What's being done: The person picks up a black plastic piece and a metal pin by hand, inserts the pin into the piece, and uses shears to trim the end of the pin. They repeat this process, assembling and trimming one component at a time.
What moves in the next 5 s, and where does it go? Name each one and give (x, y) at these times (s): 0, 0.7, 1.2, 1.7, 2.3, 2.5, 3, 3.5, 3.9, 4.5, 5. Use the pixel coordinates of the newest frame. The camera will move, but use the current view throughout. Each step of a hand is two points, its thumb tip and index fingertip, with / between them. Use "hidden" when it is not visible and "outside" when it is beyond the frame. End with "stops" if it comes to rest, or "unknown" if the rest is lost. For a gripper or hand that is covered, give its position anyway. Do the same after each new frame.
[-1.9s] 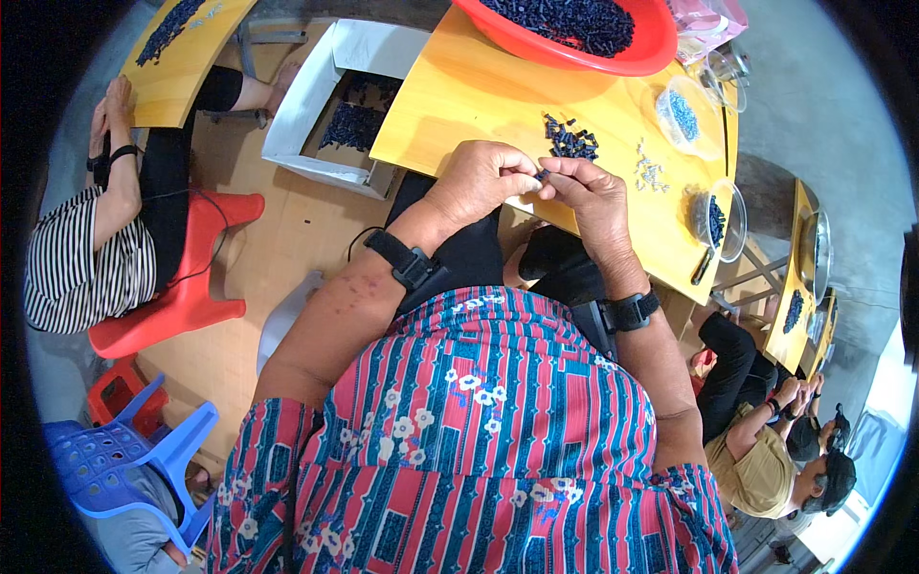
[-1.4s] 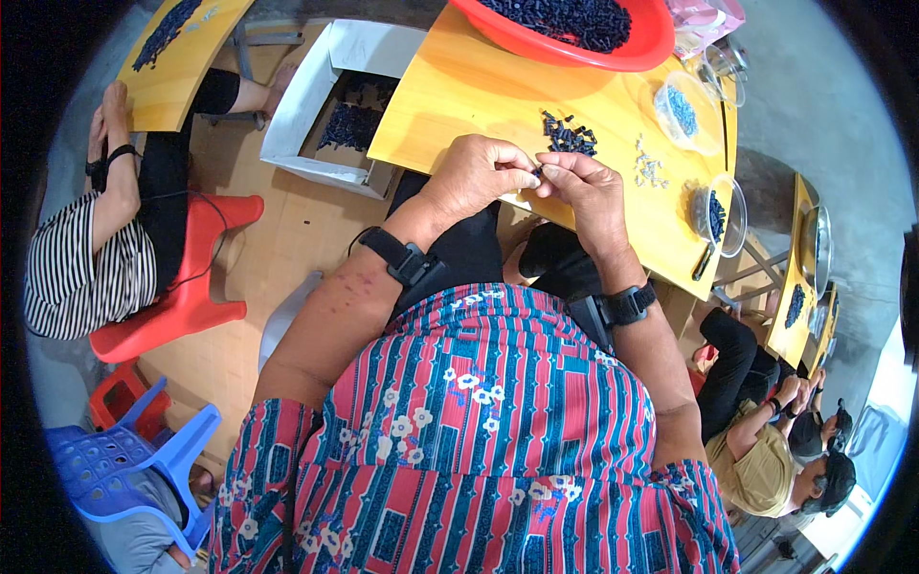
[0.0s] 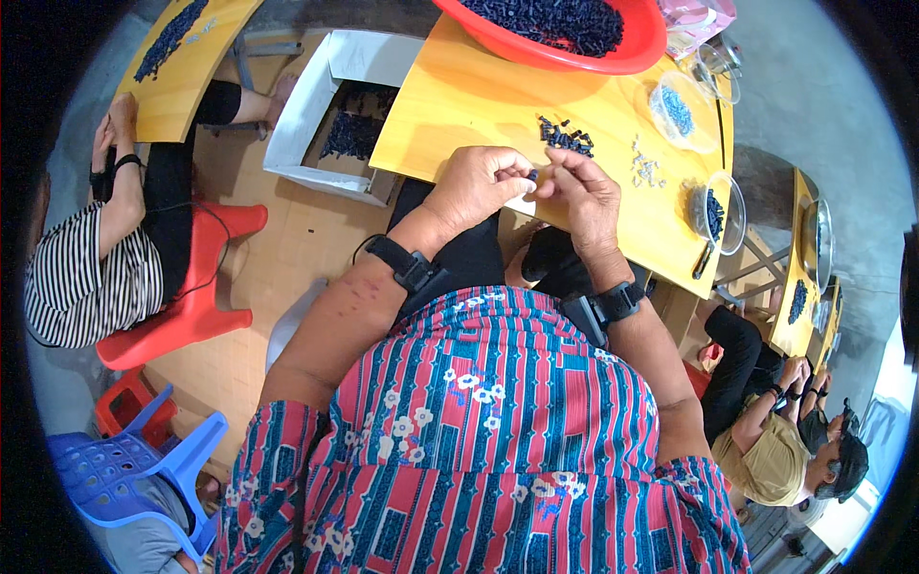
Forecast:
small black plastic piece: (533, 177) hidden hidden hidden (527, 193) (527, 187) (614, 175) hidden hidden hidden hidden
left hand: (524, 182)/(522, 177) (528, 201)/(525, 171) (526, 216)/(525, 183) (515, 227)/(515, 192) (515, 200)/(515, 192) (515, 194)/(513, 189) (503, 194)/(510, 185) (512, 197)/(521, 189) (515, 201)/(526, 191) (520, 201)/(531, 187) (529, 187)/(544, 164)
right hand: (544, 178)/(540, 158) (472, 161)/(472, 127) (460, 204)/(462, 156) (447, 242)/(454, 184) (548, 176)/(537, 157) (532, 199)/(527, 178) (619, 180)/(621, 173) (683, 203)/(684, 193) (582, 193)/(583, 188) (586, 190)/(588, 177) (599, 185)/(601, 180)

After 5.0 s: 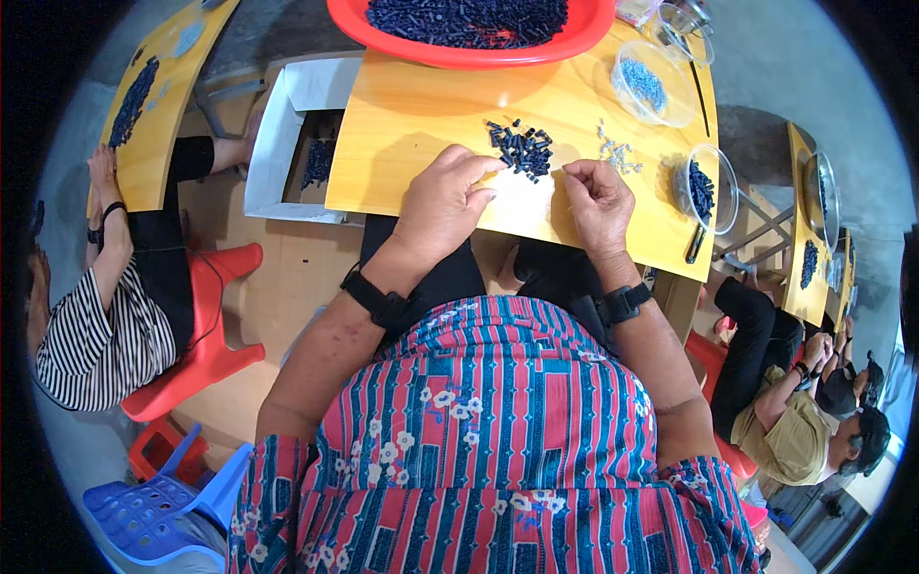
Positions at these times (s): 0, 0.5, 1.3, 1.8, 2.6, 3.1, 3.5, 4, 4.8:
left hand: (489, 193)/(499, 167) (495, 178)/(502, 159) (489, 181)/(488, 173) (494, 188)/(494, 181) (497, 200)/(499, 193) (496, 199)/(500, 180) (499, 200)/(496, 171) (499, 197)/(496, 170) (491, 194)/(489, 183)
right hand: (567, 176)/(567, 170) (557, 184)/(557, 177) (555, 185)/(555, 178) (555, 186)/(555, 178) (511, 198)/(511, 193) (513, 198)/(510, 194) (507, 196)/(508, 187) stops

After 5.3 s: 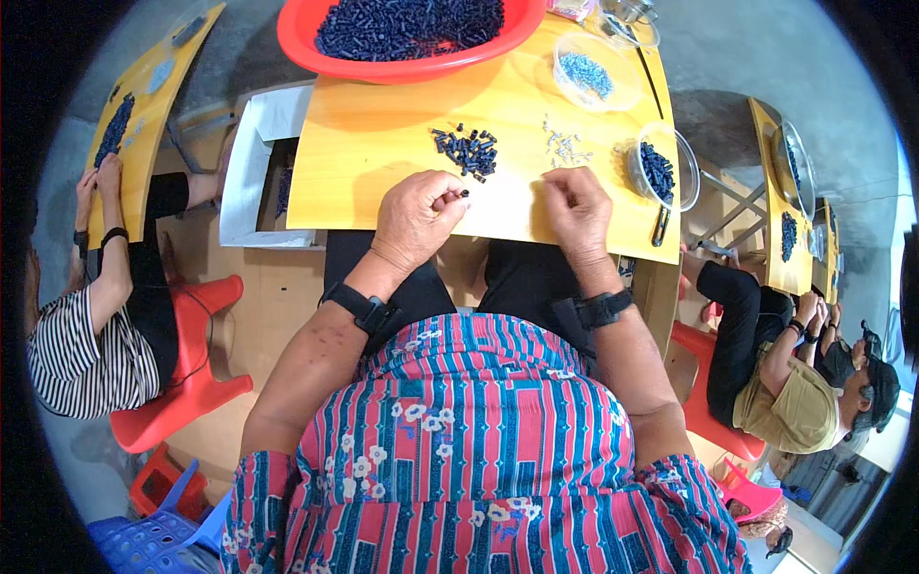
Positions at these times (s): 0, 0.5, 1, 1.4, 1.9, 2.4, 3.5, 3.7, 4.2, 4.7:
right hand: (544, 185)/(547, 183) (569, 171)/(567, 165) (567, 174)/(562, 167) (571, 175)/(564, 169) (570, 186)/(562, 183) (517, 193)/(517, 167) (482, 196)/(478, 171) (479, 197)/(474, 174) (477, 196)/(475, 185) (481, 197)/(476, 189)

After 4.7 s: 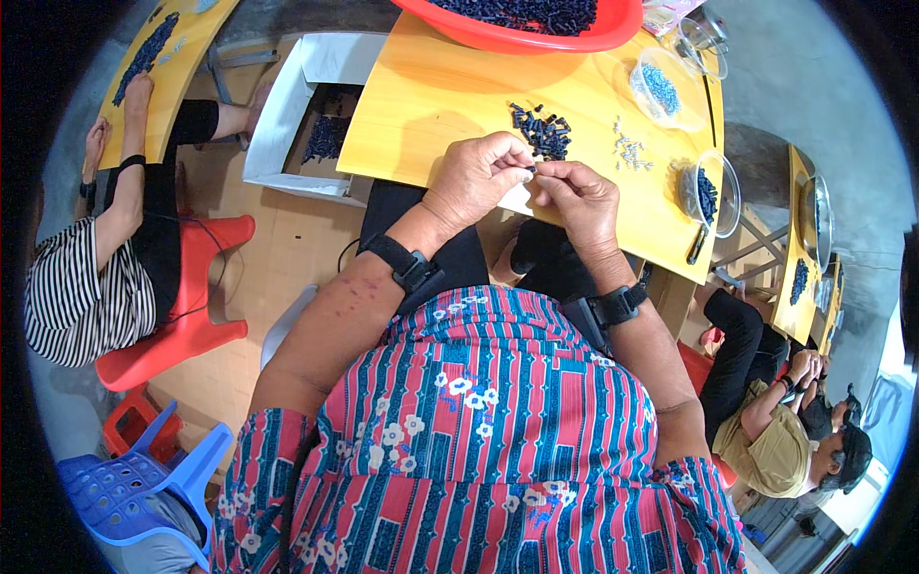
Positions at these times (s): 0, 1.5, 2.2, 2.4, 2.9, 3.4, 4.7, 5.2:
small black plastic piece: (533, 169) (534, 176) (507, 157) (510, 157) (515, 163) (522, 164) (518, 165) (526, 174)
left hand: (523, 172)/(526, 163) (523, 179)/(529, 166) (505, 166)/(502, 159) (507, 168)/(504, 162) (511, 171)/(509, 165) (516, 172)/(516, 165) (513, 173)/(513, 167) (515, 183)/(513, 175)
right hand: (541, 179)/(538, 170) (538, 180)/(534, 170) (585, 165)/(586, 161) (574, 169)/(574, 167) (554, 174)/(559, 172) (554, 172)/(559, 174) (550, 191)/(549, 187) (546, 178)/(548, 165)

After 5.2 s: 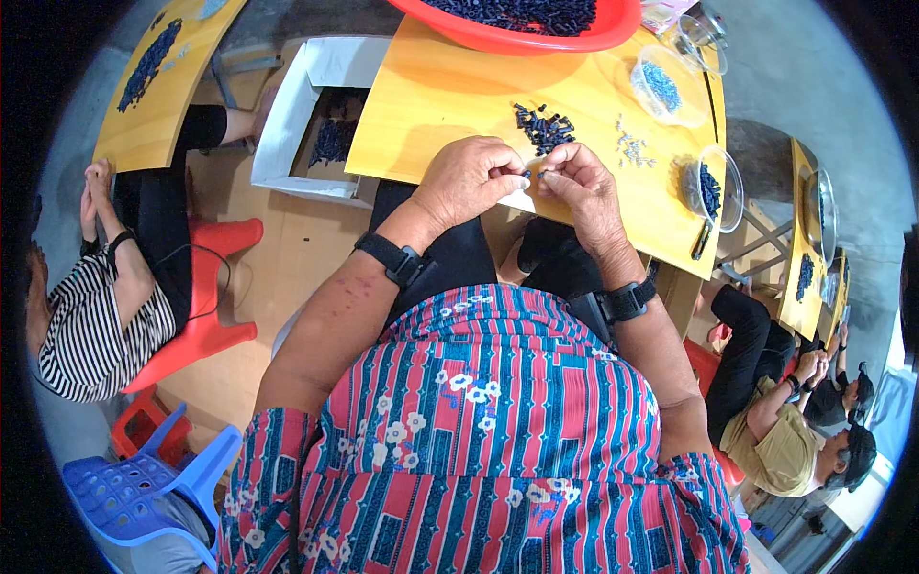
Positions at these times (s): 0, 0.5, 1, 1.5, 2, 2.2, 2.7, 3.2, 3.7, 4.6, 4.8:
right hand: (546, 177)/(548, 164) (545, 175)/(549, 163) (540, 177)/(543, 164) (540, 180)/(537, 163) (539, 182)/(535, 164) (538, 179)/(534, 164) (533, 172)/(533, 166) (540, 174)/(533, 159) (539, 177)/(532, 162) (554, 165)/(549, 141) (537, 146)/(530, 118)

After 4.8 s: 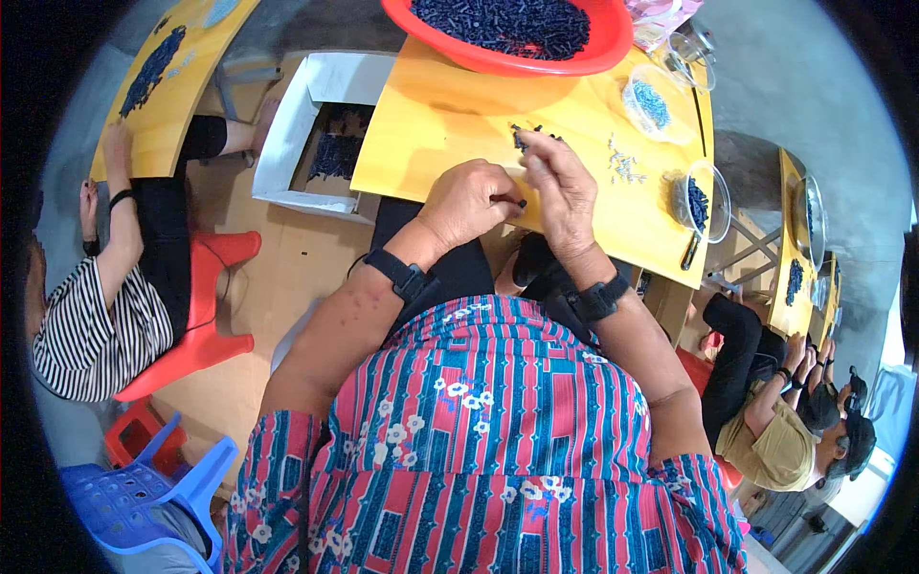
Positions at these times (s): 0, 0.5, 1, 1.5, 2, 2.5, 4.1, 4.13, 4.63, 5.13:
left hand: (516, 210)/(513, 201) (519, 221)/(517, 192) (507, 227)/(504, 197) (514, 240)/(512, 203) (524, 223)/(519, 208) (512, 191)/(511, 189) (510, 204)/(512, 201) (510, 204)/(513, 202) unknown
right hand: (529, 164)/(523, 137) (463, 218)/(462, 160) (454, 240)/(450, 172) (447, 260)/(449, 174) (498, 187)/(492, 151) (519, 206)/(521, 179) (583, 184)/(581, 178) (579, 183)/(577, 179) (574, 186)/(568, 181) (569, 187)/(563, 180)

